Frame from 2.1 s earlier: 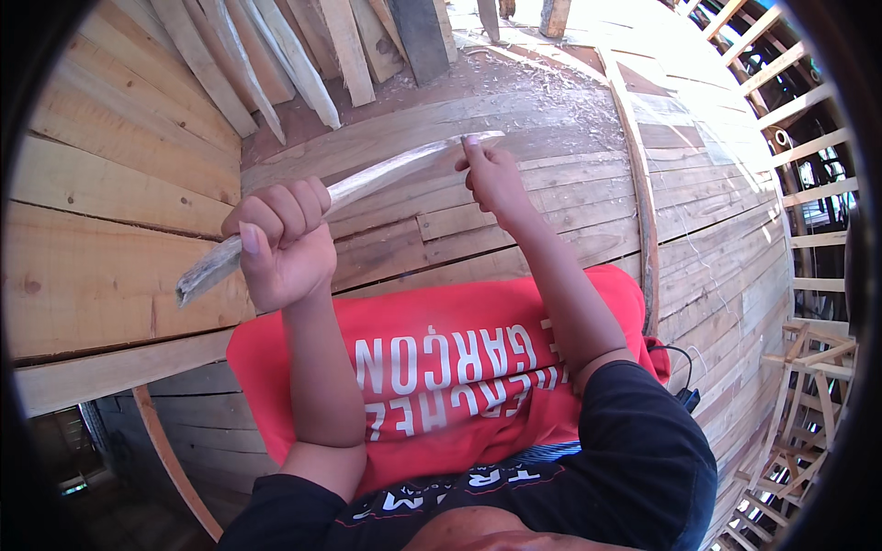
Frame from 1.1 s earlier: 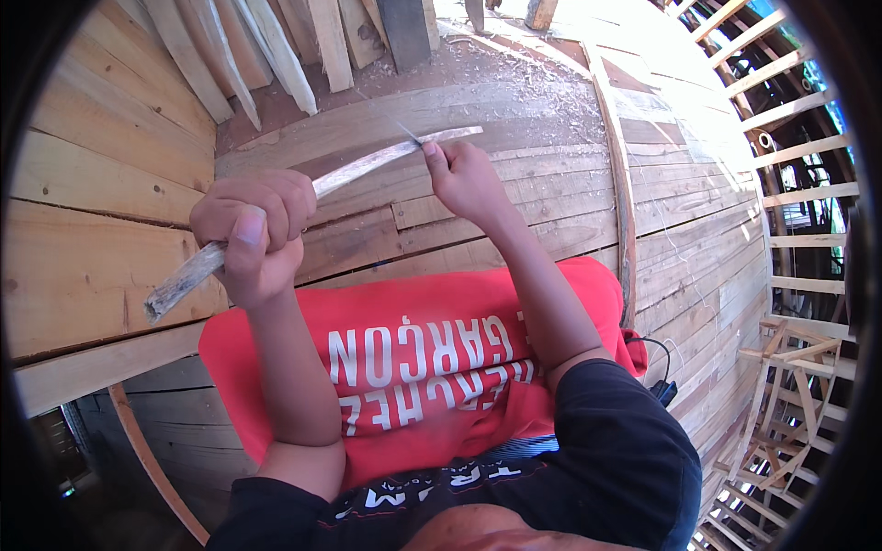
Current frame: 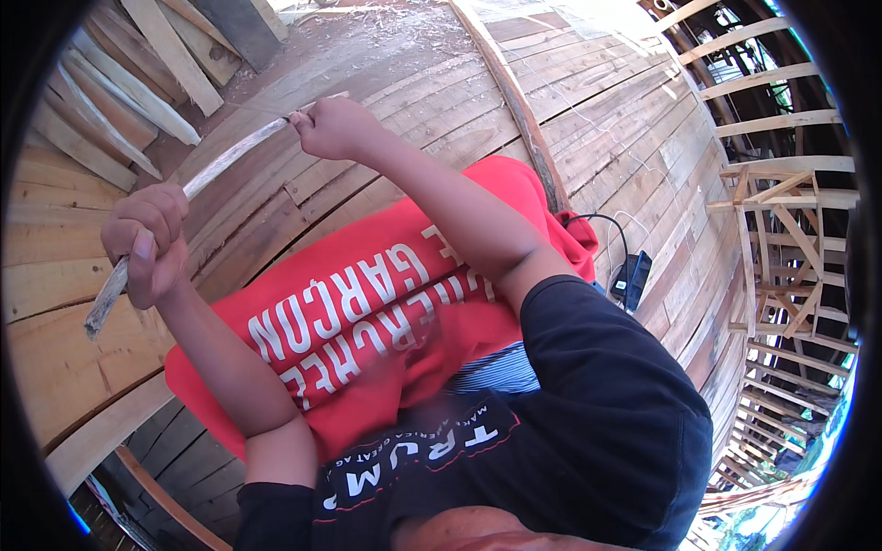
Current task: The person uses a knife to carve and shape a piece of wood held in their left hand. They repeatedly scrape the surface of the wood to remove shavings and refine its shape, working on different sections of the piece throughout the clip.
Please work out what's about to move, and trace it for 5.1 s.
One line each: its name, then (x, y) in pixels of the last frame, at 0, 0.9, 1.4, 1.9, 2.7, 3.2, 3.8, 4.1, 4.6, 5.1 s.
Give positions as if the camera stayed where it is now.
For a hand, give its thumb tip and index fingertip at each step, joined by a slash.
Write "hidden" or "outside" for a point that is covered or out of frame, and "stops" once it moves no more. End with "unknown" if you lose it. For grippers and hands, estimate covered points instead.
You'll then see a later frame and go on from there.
curved pale piece of wood: (204, 178) (199, 192) (193, 194) (185, 201) (196, 187) (189, 183) (175, 187) (176, 183) (181, 180) (172, 175)
thin-bladed knife: (288, 120) (341, 103) (307, 108) (266, 121) (319, 97) (287, 100) (280, 104) (281, 101) (281, 99) (285, 105)
left hand: (149, 239)/(143, 254) (169, 237)/(160, 255) (166, 235)/(164, 257) (156, 231)/(159, 253) (177, 202)/(179, 235) (154, 179)/(173, 226) (130, 193)/(157, 236) (125, 204)/(151, 244) (125, 218)/(150, 258) (120, 219)/(138, 230)
right hand: (301, 117)/(321, 135) (340, 106)/(355, 124) (317, 112)/(334, 132) (295, 118)/(319, 133) (329, 101)/(342, 124) (296, 113)/(316, 135) (283, 118)/(307, 139) (292, 115)/(310, 135) (299, 107)/(318, 129) (302, 109)/(323, 132)

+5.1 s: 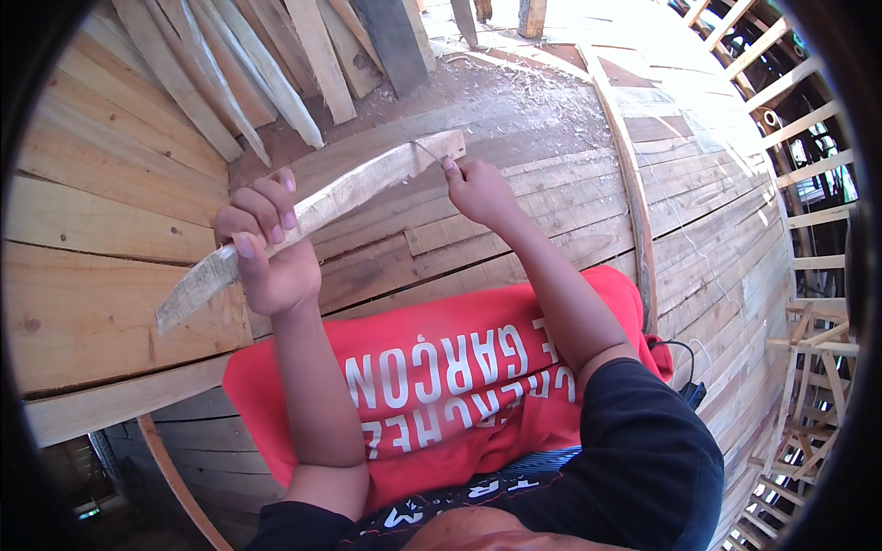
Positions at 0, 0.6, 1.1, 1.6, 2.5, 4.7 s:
curved pale piece of wood: (324, 207) (319, 207) (294, 246) (302, 242) (295, 244) (304, 243)
thin-bladed knife: (430, 152) (429, 145) (395, 170) (464, 167) (409, 173) (426, 163)
left hand: (249, 234)/(262, 247) (220, 216)/(246, 206) (321, 203)/(322, 234) (343, 212)/(336, 237) (334, 217)/(327, 239) (348, 209)/(337, 241)
right hand: (448, 163)/(460, 192) (448, 158)/(463, 188) (412, 184)/(431, 209) (472, 173)/(480, 203) (419, 180)/(439, 208) (456, 166)/(461, 186)

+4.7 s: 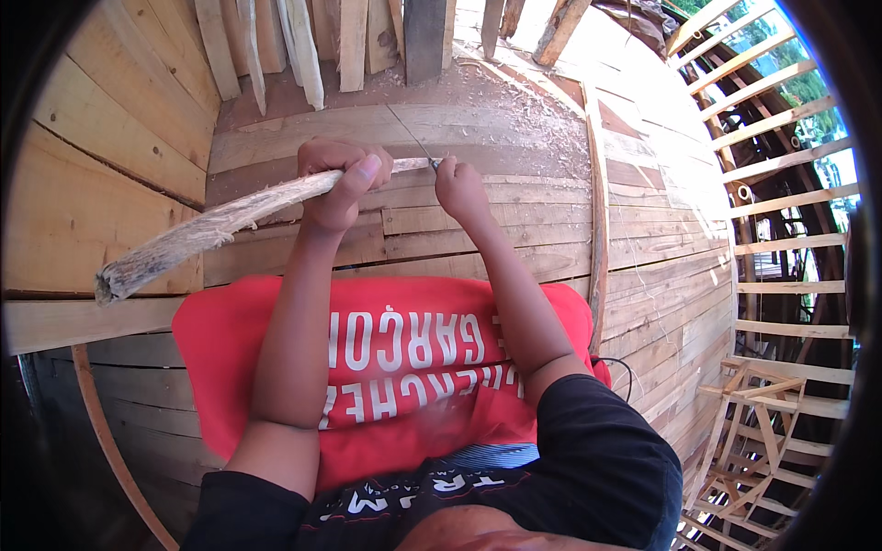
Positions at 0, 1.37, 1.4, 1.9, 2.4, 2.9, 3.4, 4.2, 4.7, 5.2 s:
curved pale piece of wood: (317, 183) (293, 173) (295, 175) (304, 173) (319, 175) (323, 172) (314, 185) (293, 175) (317, 180) (306, 172)
thin-bladed knife: (425, 152) (423, 158) (417, 157) (427, 156) (435, 157) (461, 173) (425, 169) (417, 160) (457, 178) (422, 150)
left hand: (374, 162)/(348, 192) (335, 145)/(321, 175) (338, 147)/(322, 176) (351, 148)/(333, 177) (360, 153)/(340, 182) (373, 156)/(350, 184) (362, 171)/(338, 195) (337, 158)/(319, 185) (366, 171)/(339, 194) (350, 154)/(333, 181)

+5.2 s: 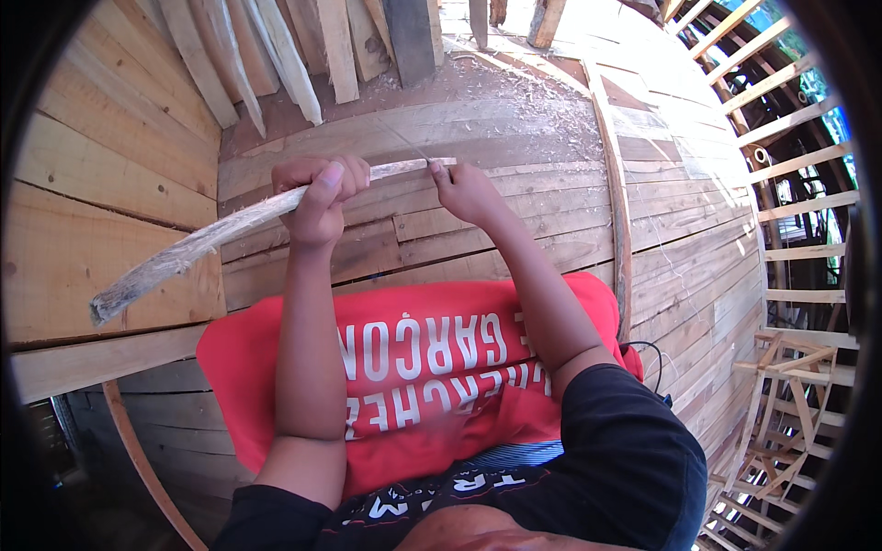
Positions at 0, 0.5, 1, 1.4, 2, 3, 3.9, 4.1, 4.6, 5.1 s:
curved pale piece of wood: (295, 198) (280, 201) (263, 195) (284, 195) (271, 189) (261, 199) (284, 187) (276, 195) (289, 188) (265, 195)
thin-bladed knife: (419, 153) (430, 155) (424, 168) (422, 171) (436, 167) (397, 156) (437, 156) (418, 149) (464, 165) (467, 173)
left hand: (334, 175)/(325, 203) (317, 172)/(308, 202) (289, 170)/(288, 196) (310, 170)/(306, 198) (286, 164)/(292, 191) (283, 167)/(292, 193) (302, 156)/(310, 186) (298, 160)/(307, 192) (304, 158)/(313, 189) (285, 156)/(290, 182)
right hand: (440, 165)/(453, 193) (437, 158)/(449, 186) (430, 172)/(438, 200) (435, 174)/(442, 196) (433, 168)/(437, 188) (417, 166)/(424, 184) (437, 166)/(443, 182) (424, 163)/(433, 178) (450, 167)/(456, 188) (468, 169)/(474, 186)

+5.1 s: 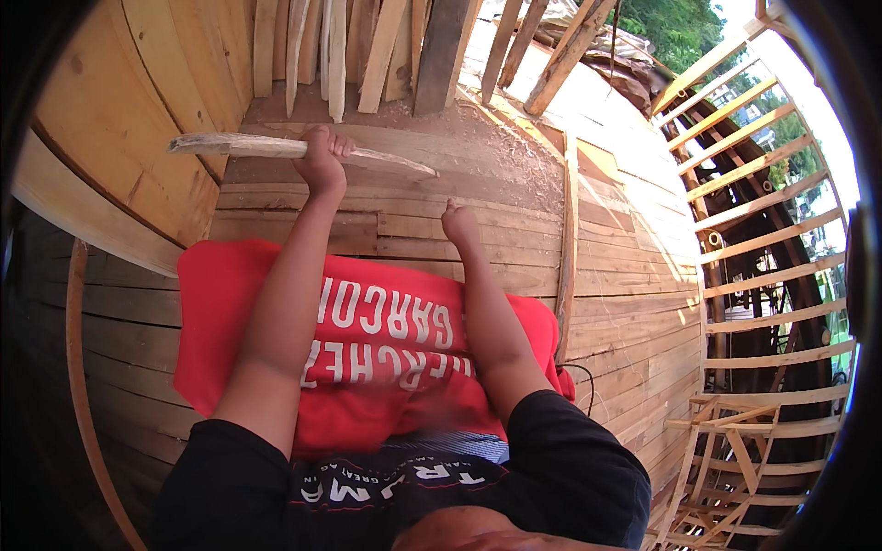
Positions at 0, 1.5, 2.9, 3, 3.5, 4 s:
curved pale piece of wood: (299, 149) (315, 152) (346, 148) (340, 145) (328, 155) (343, 161)
thin-bladed knife: (449, 200) (430, 206) (448, 170) (451, 171) (449, 189) (444, 181)
left hand: (327, 125)/(323, 147) (295, 123)/(304, 123) (377, 140)/(355, 162) (372, 134)/(351, 159) (370, 137)/(351, 164) (386, 155)/(359, 172)
right hand: (452, 195)/(451, 213) (438, 225)/(443, 239) (459, 182)/(451, 217) (452, 180)/(443, 216) (462, 200)/(451, 216) (460, 190)/(448, 210)

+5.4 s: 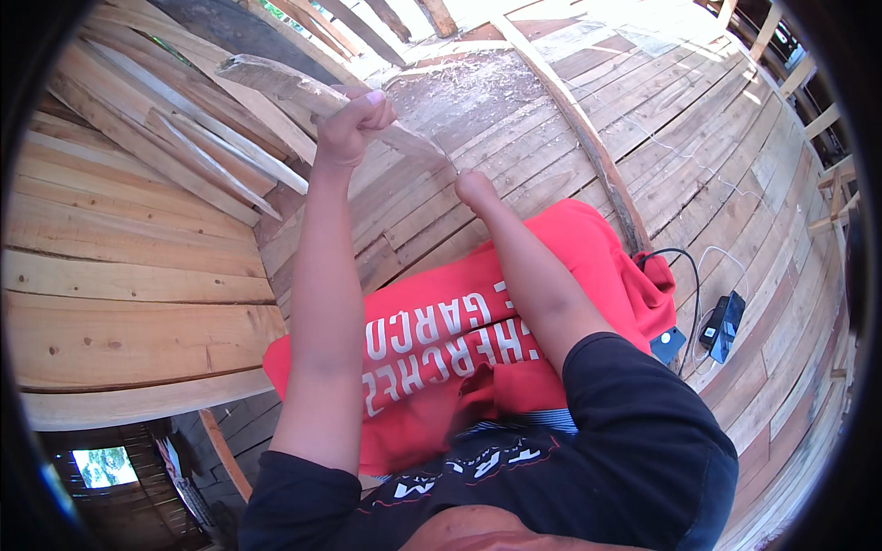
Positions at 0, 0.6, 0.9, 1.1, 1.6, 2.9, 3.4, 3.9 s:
curved pale piece of wood: (331, 103) (303, 129) (308, 127) (319, 115) (311, 164) (272, 201) (296, 180) (295, 185)
thin-bladed knife: (452, 164) (399, 146) (392, 133) (400, 131) (380, 153) (371, 162) (418, 154) (391, 156)
left hand: (371, 96)/(349, 127) (344, 110)/(331, 144) (348, 102)/(340, 136) (347, 95)/(346, 130) (341, 125)/(350, 160) (289, 161)/(293, 192) (316, 148)/(315, 181) (323, 154)/(319, 186)
right hand: (452, 162)/(454, 177) (426, 153)/(425, 170) (421, 150)/(419, 165) (420, 142)/(419, 160) (409, 151)/(408, 162) (398, 159)/(404, 174) (437, 156)/(437, 174) (415, 156)/(419, 169)

